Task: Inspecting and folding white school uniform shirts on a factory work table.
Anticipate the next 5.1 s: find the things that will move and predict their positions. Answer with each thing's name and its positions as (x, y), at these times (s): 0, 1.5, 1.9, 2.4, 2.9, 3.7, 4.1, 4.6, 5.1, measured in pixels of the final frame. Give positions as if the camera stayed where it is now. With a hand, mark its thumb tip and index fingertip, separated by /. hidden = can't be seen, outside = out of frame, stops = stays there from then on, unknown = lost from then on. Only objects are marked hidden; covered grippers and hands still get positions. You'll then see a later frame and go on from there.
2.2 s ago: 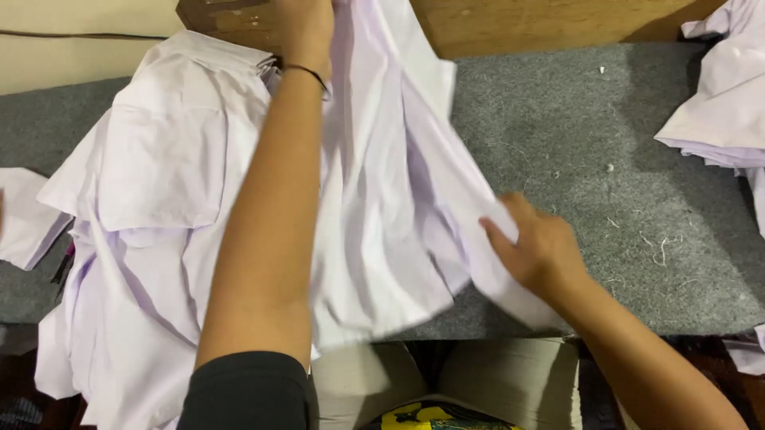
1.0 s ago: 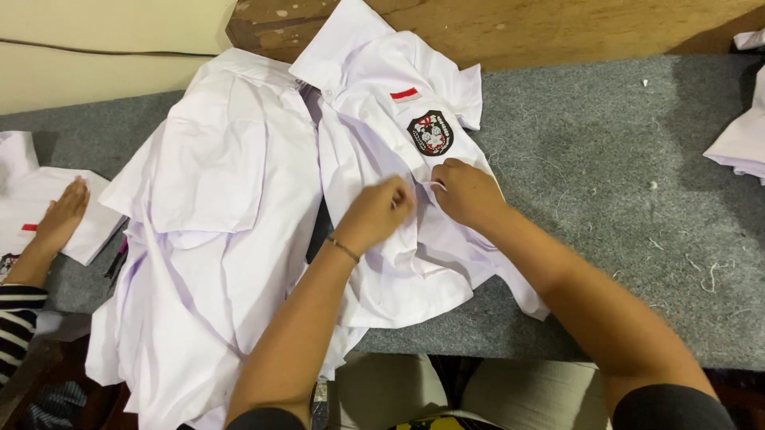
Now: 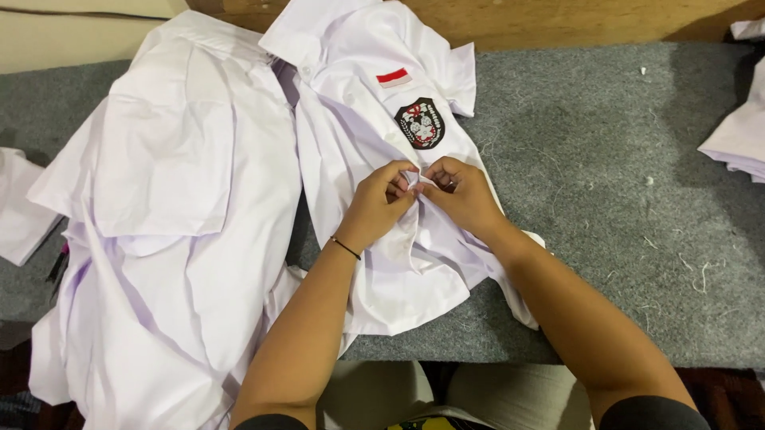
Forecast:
left hand: (415, 195)/(418, 172) (415, 195)/(412, 172) (416, 195)/(411, 175) (411, 191)/(411, 173) (408, 191)/(409, 177) (408, 192)/(408, 170) (410, 191)/(405, 169) (418, 186)/(421, 164) (410, 188)/(406, 192)

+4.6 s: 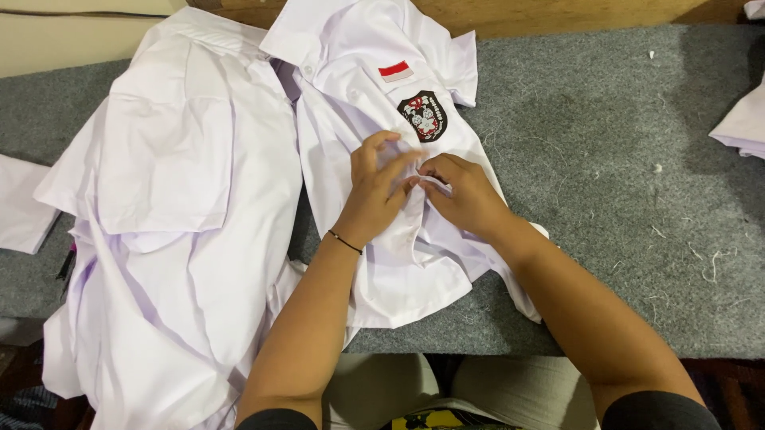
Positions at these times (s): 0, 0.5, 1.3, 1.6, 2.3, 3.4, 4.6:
left hand: (418, 179)/(420, 156) (409, 180)/(405, 185) (416, 182)/(412, 180) (394, 158)/(390, 161) (423, 249)/(402, 230) (420, 220)/(416, 203) (446, 226)/(445, 211)
right hand: (425, 182)/(424, 173) (430, 178)/(426, 178) (426, 176)/(423, 178) (430, 198)/(434, 185) (471, 191)/(474, 193) (486, 224)/(521, 219) (465, 233)/(463, 223)

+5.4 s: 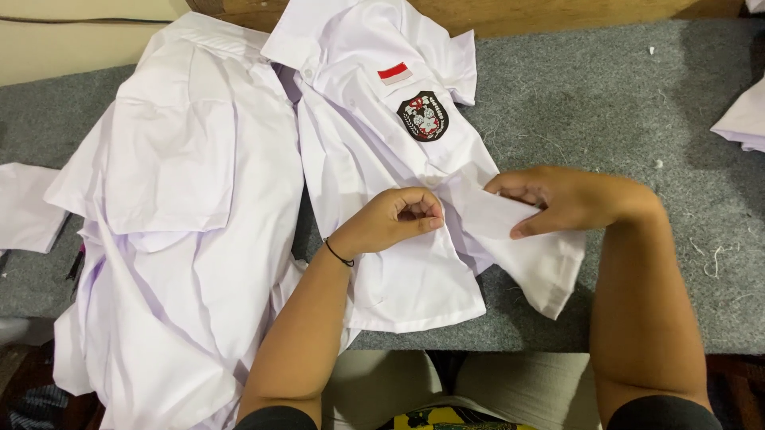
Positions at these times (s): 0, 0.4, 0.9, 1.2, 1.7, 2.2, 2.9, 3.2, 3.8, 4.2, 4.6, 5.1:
left hand: (441, 222)/(439, 223) (433, 229)/(431, 231) (450, 221)/(447, 216) (455, 223)/(455, 216) (451, 219)/(453, 207) (450, 217)/(452, 193) (452, 221)/(448, 192) (451, 217)/(445, 191) (451, 214)/(446, 171) (453, 207)/(450, 180) (451, 214)/(443, 200) (442, 197)/(436, 196)
right hand: (512, 236)/(481, 210) (544, 202)/(553, 219) (494, 205)/(498, 202) (472, 216)/(476, 219) (458, 224)/(464, 232) (454, 211)/(454, 214) (455, 208)/(452, 212) (459, 217)/(458, 209) (460, 216)/(455, 203) (458, 215)/(452, 201) (456, 215)/(452, 205) (457, 199)/(455, 200)

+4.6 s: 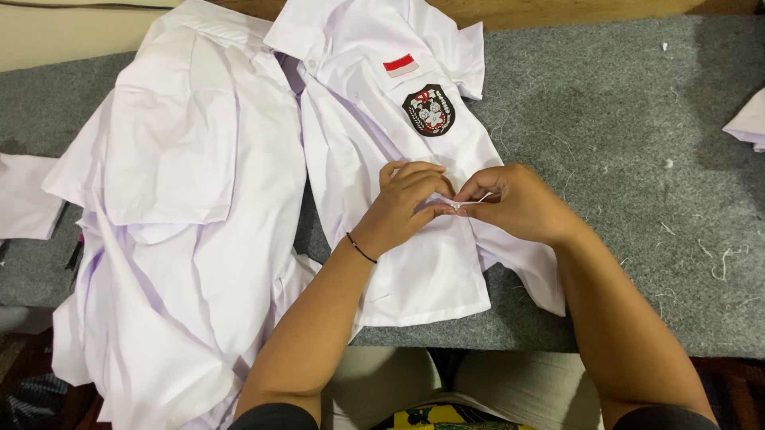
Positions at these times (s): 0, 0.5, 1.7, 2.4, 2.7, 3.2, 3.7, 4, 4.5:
left hand: (457, 211)/(448, 197) (448, 193)/(442, 192) (447, 195)/(441, 188) (444, 190)/(434, 194) (442, 185)/(437, 198) (436, 182)/(432, 202) (435, 183)/(435, 196) (434, 185)/(434, 193) (437, 188)/(430, 199)
right hand: (463, 212)/(458, 203) (464, 196)/(462, 198) (455, 199)/(448, 192) (456, 197)/(456, 197) (458, 194)/(460, 199) (452, 198)/(461, 200) (449, 190)/(452, 185) stops

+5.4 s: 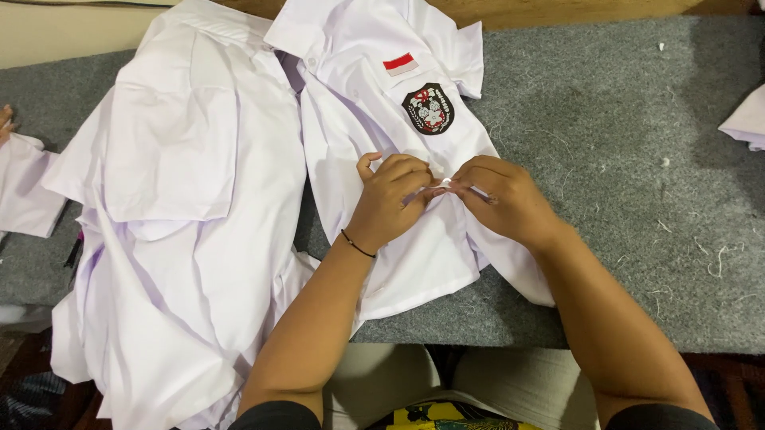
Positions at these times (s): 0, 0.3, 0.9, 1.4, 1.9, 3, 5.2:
white uniform shirt with badge: (406, 148) (406, 149) (405, 151) (404, 150) (410, 160) (418, 189) (519, 165)
left hand: (443, 188)/(434, 187) (441, 187)/(432, 195) (445, 191)/(432, 198) (434, 187)/(431, 190) (445, 313)/(444, 257) (371, 267)/(338, 222) (247, 113)/(256, 104)
right hand: (454, 186)/(457, 191) (454, 184)/(456, 190) (451, 183)/(450, 187) (459, 203)/(458, 201) (481, 228)/(480, 219) (469, 273)/(511, 261) outside

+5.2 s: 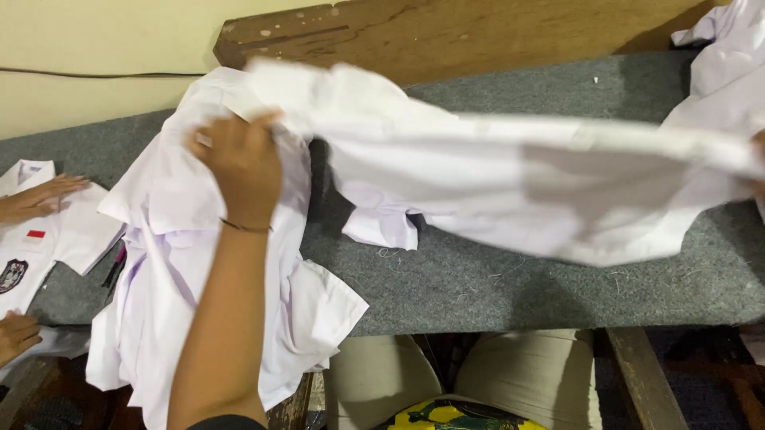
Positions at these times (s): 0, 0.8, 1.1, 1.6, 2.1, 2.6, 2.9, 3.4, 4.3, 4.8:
white uniform shirt with badge: (490, 173) (502, 186) (501, 190) (511, 190) (531, 187) (520, 172) (509, 167) (495, 152) stops
left hand: (270, 129)/(277, 123) (341, 187)/(348, 186) (334, 182)/(336, 181) (415, 208)/(426, 197) (438, 228)/(437, 224) (407, 161)/(419, 134) (402, 166)/(425, 150) (415, 170)/(424, 169) (396, 171)/(397, 176) (391, 159)/(391, 166)
right hand: (724, 181)/(726, 174) (673, 229)/(657, 223) (676, 236)/(665, 234) (575, 221)/(558, 205) (468, 172)/(465, 129) (471, 154)/(449, 142) (454, 175)/(441, 155) (449, 169)/(441, 170) (457, 165)/(459, 173) (458, 165)/(464, 181)

